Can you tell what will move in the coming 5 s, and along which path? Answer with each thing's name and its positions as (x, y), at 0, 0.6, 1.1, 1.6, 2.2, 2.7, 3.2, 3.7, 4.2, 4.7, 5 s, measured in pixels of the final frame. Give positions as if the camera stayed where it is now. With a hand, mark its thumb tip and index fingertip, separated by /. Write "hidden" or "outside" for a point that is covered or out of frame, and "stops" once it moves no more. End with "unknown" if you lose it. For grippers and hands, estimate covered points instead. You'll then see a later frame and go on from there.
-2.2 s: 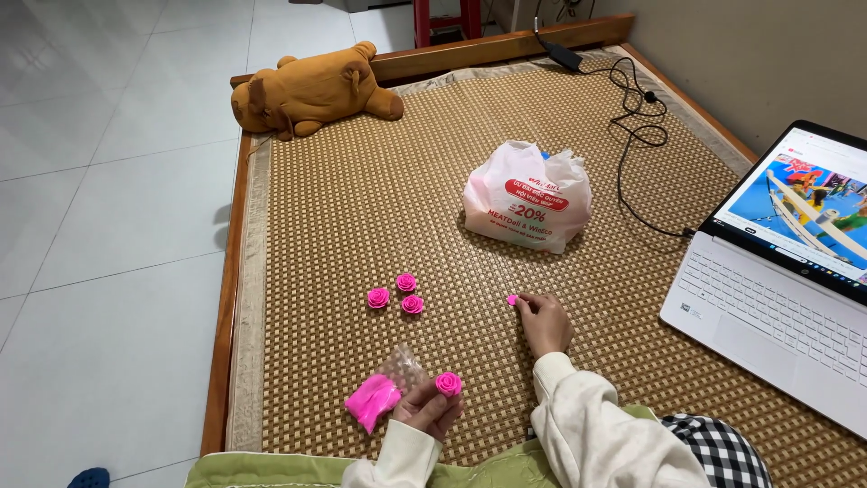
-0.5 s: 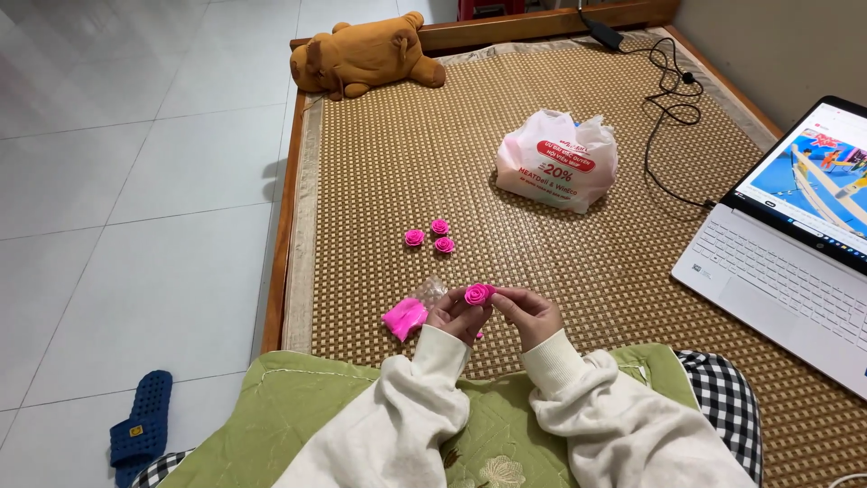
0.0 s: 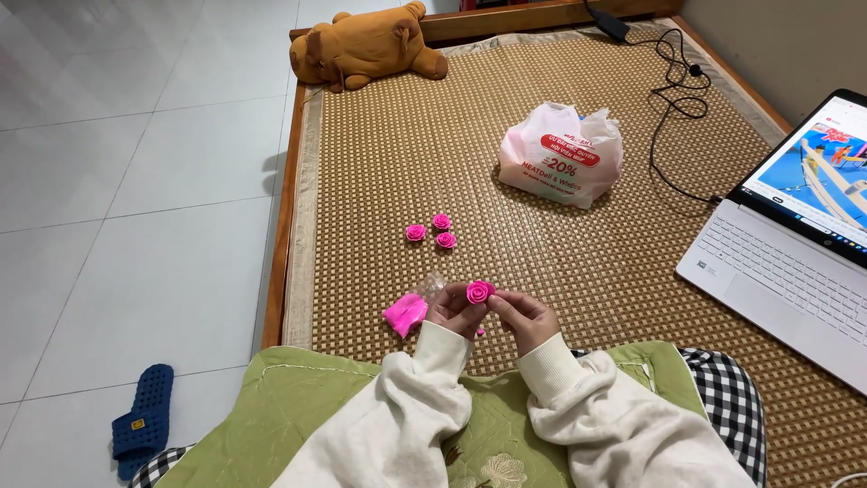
small pink clay rose: (478, 291) (480, 289) (482, 299) (489, 310) (491, 312) (473, 268) (468, 262) stops
clear plastic packet of pink clay: (412, 306) (412, 306) (412, 306) (412, 306) (412, 306) (412, 306) (412, 306) (429, 307) (478, 322) (488, 328) (483, 330)
left hand: (484, 305)/(470, 287) (481, 305)/(469, 283) (470, 302)/(472, 288) (473, 306)/(481, 293) (476, 307)/(488, 301) (482, 275)/(473, 266) (469, 266)/(460, 259) (431, 328)/(413, 291) (463, 342)/(469, 296) (490, 344)/(459, 320) (480, 334)/(472, 334)
right hand: (491, 298)/(490, 293) (510, 292)/(503, 301) (501, 294)/(501, 299) (499, 297)/(502, 300) (506, 286)/(504, 292) (522, 282)/(523, 290) (514, 282)/(513, 290) (493, 301)/(493, 301) (510, 319)/(501, 307) (500, 336)/(497, 310) (480, 344)/(479, 337)

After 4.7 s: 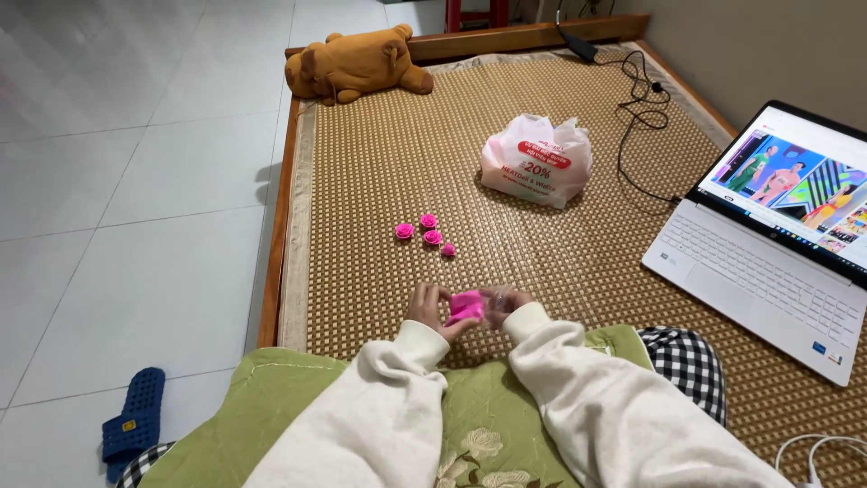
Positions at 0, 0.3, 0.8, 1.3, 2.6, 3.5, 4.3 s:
clear plastic packet of pink clay: (474, 305) (470, 314) (438, 321) (460, 312) (471, 330) (460, 303) (403, 299)
lump of pink clay: hidden hidden hidden hidden hidden (499, 303) (521, 278)
left hand: (476, 320)/(448, 300) (468, 317)/(460, 319) (478, 328)/(475, 332) (449, 308)/(447, 305) (461, 306)/(472, 327) (451, 293)/(451, 311) (388, 312)/(363, 305)
right hand: (486, 315)/(482, 292) (468, 330)/(467, 323) (468, 328)/(467, 321) (467, 314)/(461, 310) (477, 336)/(481, 315) (492, 312)/(493, 301) (526, 288)/(523, 265)

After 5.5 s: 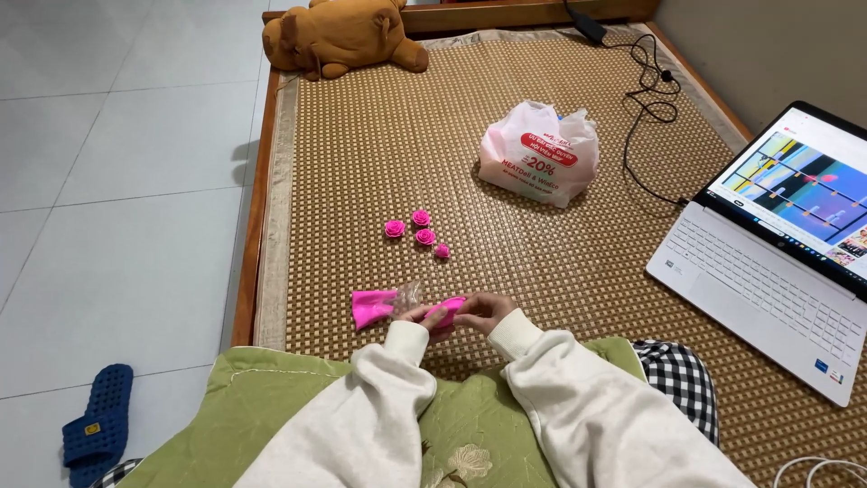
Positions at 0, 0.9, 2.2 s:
left hand: (449, 308)/(448, 309) (440, 309)/(439, 300) (464, 321)/(455, 308)
right hand: (455, 321)/(458, 311) (450, 320)/(446, 292) (465, 318)/(455, 291)

